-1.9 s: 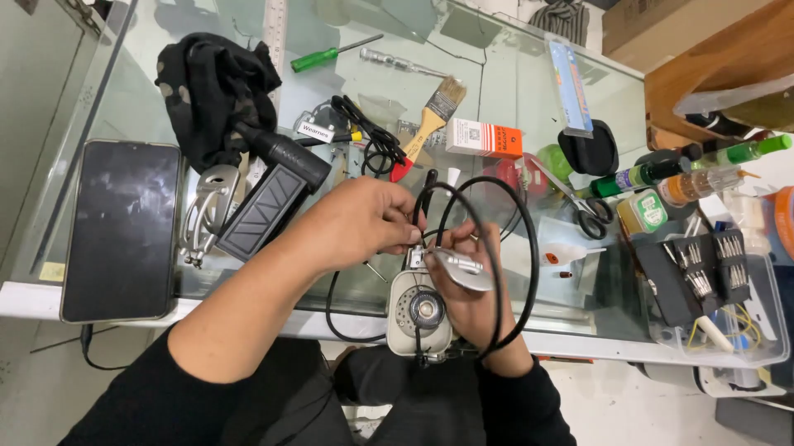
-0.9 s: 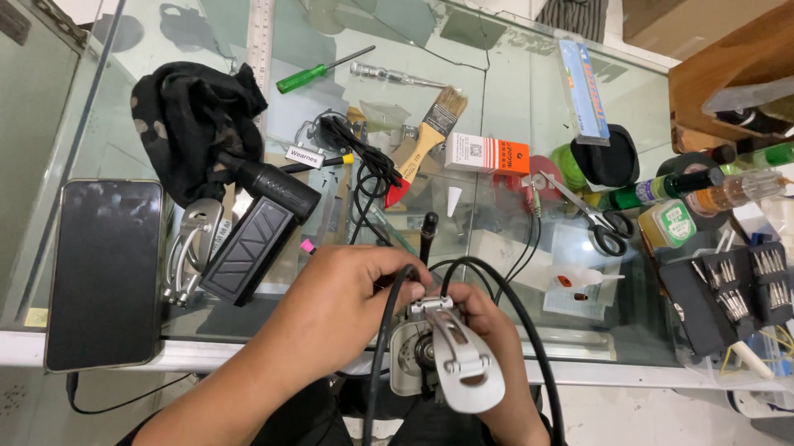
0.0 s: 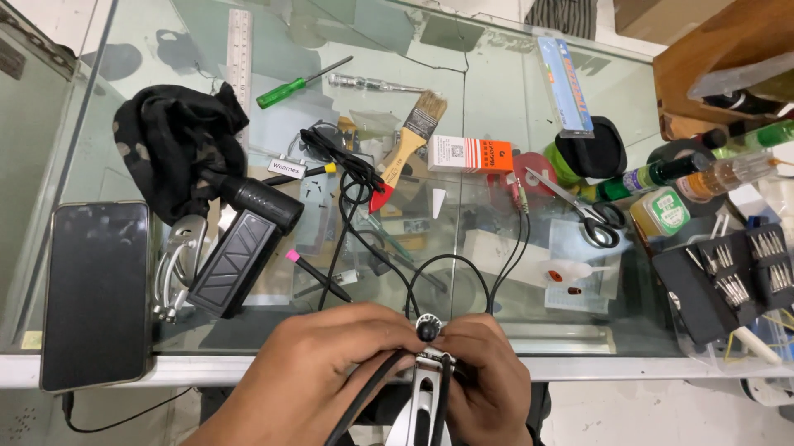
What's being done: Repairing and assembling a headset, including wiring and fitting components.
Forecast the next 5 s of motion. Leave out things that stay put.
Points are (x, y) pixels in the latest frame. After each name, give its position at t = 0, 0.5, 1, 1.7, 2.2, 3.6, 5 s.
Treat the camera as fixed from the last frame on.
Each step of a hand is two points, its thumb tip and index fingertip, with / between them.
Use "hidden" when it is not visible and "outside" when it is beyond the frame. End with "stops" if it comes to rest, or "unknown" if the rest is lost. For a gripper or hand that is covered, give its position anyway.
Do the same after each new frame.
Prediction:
silver and black headset: (431, 378) (429, 371) (437, 378) (422, 389) (445, 347) (455, 394) (442, 405)
left hand: (410, 358)/(419, 352) (403, 354)/(417, 341) (407, 353)/(431, 344) (409, 356)/(423, 352) (426, 309)/(421, 307) (426, 383)/(392, 372) (416, 392)/(404, 380)
right hand: (437, 362)/(437, 345) (424, 361)/(420, 331) (427, 365)/(430, 343) (430, 367)/(422, 351) (436, 328)/(442, 310) (436, 363)/(438, 365) (440, 380)/(424, 367)

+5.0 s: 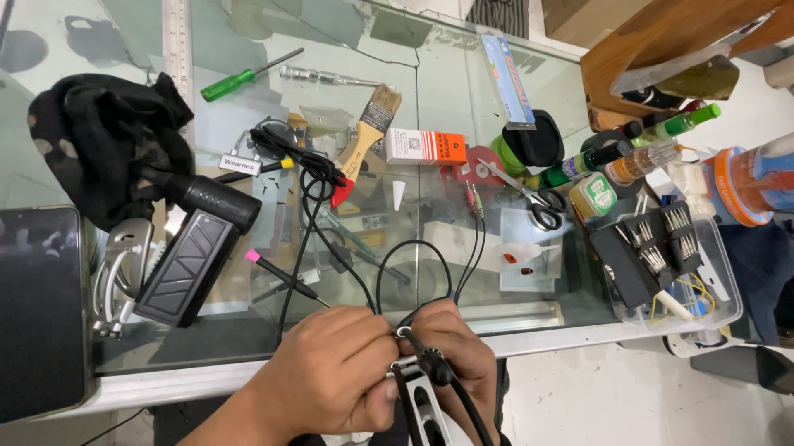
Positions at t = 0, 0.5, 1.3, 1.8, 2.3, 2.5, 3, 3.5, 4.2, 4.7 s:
silver and black headset: (418, 384) (415, 376) (409, 302) (408, 302) (405, 295) (409, 295) (404, 289) (400, 293) (389, 299) (366, 311)
left hand: (393, 375)/(379, 366) (400, 376)/(380, 358) (377, 289)/(359, 313) (369, 291)/(368, 323) (364, 291)/(367, 316) (370, 300)/(375, 316) (384, 320)/(402, 283) (378, 317)/(398, 289) (366, 272)/(337, 298) (352, 286)/(358, 292)
right hand: (415, 361)/(398, 351) (439, 372)/(427, 362) (415, 289)/(403, 299) (407, 276)/(398, 268) (415, 270)/(408, 264) (406, 265)/(396, 278) (408, 261)/(416, 285) (407, 259)/(419, 297) (408, 293)/(397, 279) (410, 296)/(406, 278)

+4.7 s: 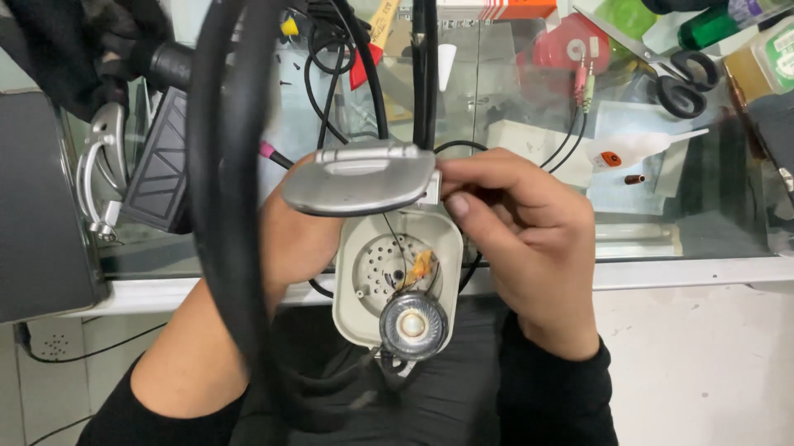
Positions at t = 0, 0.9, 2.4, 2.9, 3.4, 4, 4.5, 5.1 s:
silver and black headset: (391, 217) (391, 211) (428, 205) (438, 241) (418, 242) (449, 218) (468, 214) (449, 238)
left hand: (370, 181)/(385, 193) (378, 182)/(403, 151) (404, 172)/(372, 207) (417, 207)/(397, 225) (428, 209)/(415, 236) (416, 186)/(418, 209) (426, 254)/(436, 211) (417, 238)/(401, 232)
right hand: (453, 197)/(446, 170) (449, 194)/(446, 170) (474, 188)/(473, 162) (467, 208)/(454, 212) (459, 227)/(453, 216) (448, 214)/(458, 181) (468, 204)/(466, 176) (474, 213)/(463, 189)

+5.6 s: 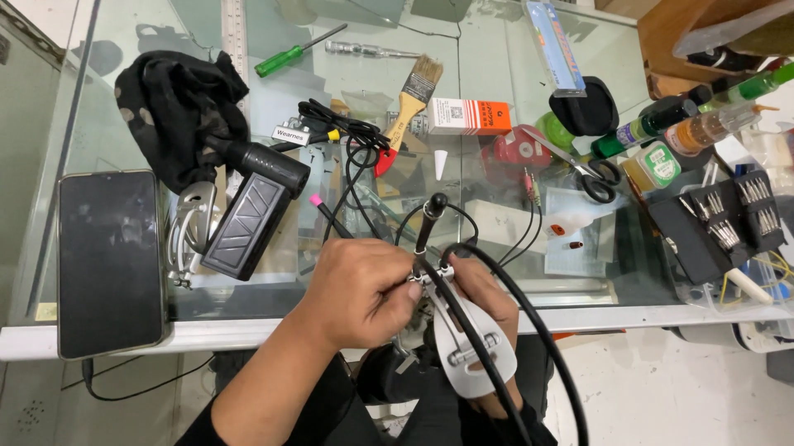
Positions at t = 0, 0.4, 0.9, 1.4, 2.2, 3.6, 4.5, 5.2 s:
silver and black headset: (444, 301) (439, 316) (446, 313) (440, 269) (441, 240) (441, 240) (440, 232) (465, 241)
black precision screwdriver with pink cap: (339, 224) (339, 224) (339, 224) (339, 224) (339, 224) (339, 224) (290, 267) hidden
left hand: (417, 282)/(384, 296) (413, 300)/(393, 303) (427, 302)/(420, 293) (430, 252)/(417, 256) (430, 230)/(405, 236) (417, 236)/(412, 216) (229, 306)/(246, 250) (451, 256)/(447, 241)
right hand: (451, 293)/(452, 255) (450, 305)/(448, 276) (459, 302)/(452, 275) (473, 272)/(464, 246) (454, 229)/(457, 213) (454, 245)/(458, 211) (472, 238)/(471, 199) (479, 222)/(460, 255)

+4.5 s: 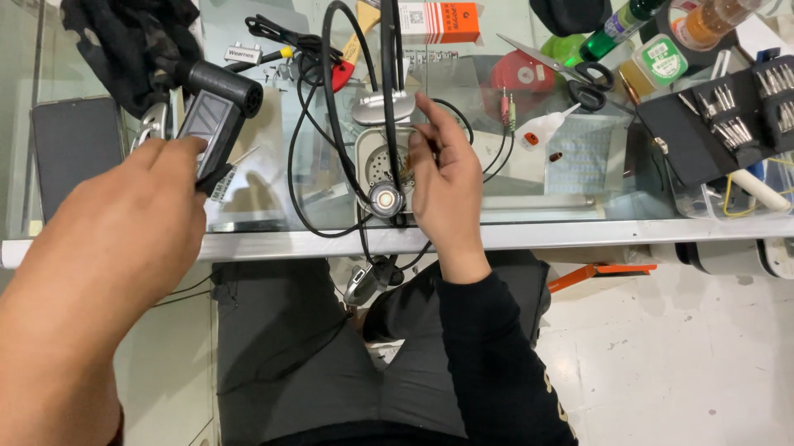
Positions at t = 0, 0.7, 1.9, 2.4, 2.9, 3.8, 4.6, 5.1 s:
silver and black headset: (386, 134) (404, 135) (382, 127) (390, 137) (383, 144) (375, 156) (380, 159) (386, 155)
black precision screwdriver with pink cap: (230, 168) hidden (468, 150) (438, 131) (431, 135) (448, 150) (468, 153) (433, 146)
left hand: (168, 201)/(183, 151) (389, 151)/(384, 135) (366, 133)/(366, 94) (366, 129)/(379, 101) (387, 130)/(401, 123) (388, 136)/(396, 132) (387, 118)/(350, 157) (381, 123)/(382, 148)
right hand: (418, 136)/(418, 96) (416, 113)/(402, 153) (442, 148)/(425, 115) (443, 146)/(423, 126) (438, 142)/(415, 131) (440, 159)/(416, 149) (453, 149)/(448, 131) (426, 141)/(411, 133)

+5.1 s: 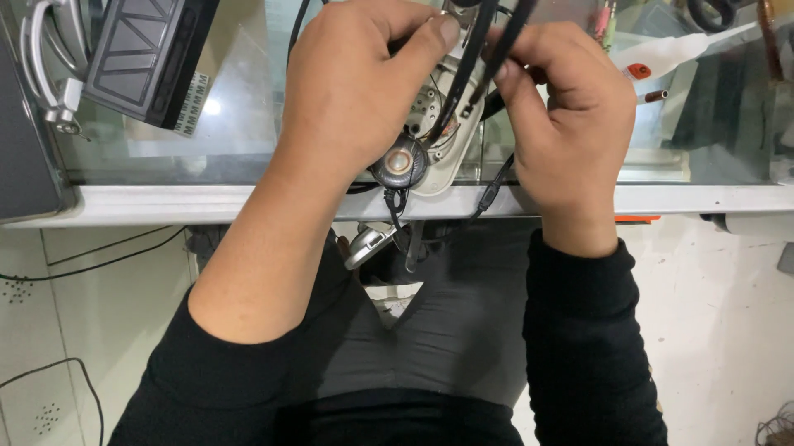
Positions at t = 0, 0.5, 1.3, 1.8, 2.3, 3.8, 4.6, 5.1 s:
silver and black headset: (444, 81) (440, 79) (469, 82) (485, 105) (483, 125) (487, 100) (466, 113) (466, 108)
black precision screwdriver with pink cap: (536, 73) (559, 77) (605, 84) (606, 141) (586, 41) (606, 45) (571, 45) (594, 36)
left hand: (446, 25)/(438, 67) (442, 22)/(456, 37) (430, 36)/outside (462, 36)/(412, 99) (461, 68)/(404, 109) (438, 82)/(452, 94) (454, 4)/(463, 33) (443, 9)/(454, 21)
right hand: (510, 62)/(490, 47) (470, 56)/(462, 46) (482, 70)/(482, 74) (493, 98)/(495, 95) (489, 101)/(474, 99) (521, 48)/(518, 42) (484, 78)/(480, 46) (519, 77)/(483, 65)

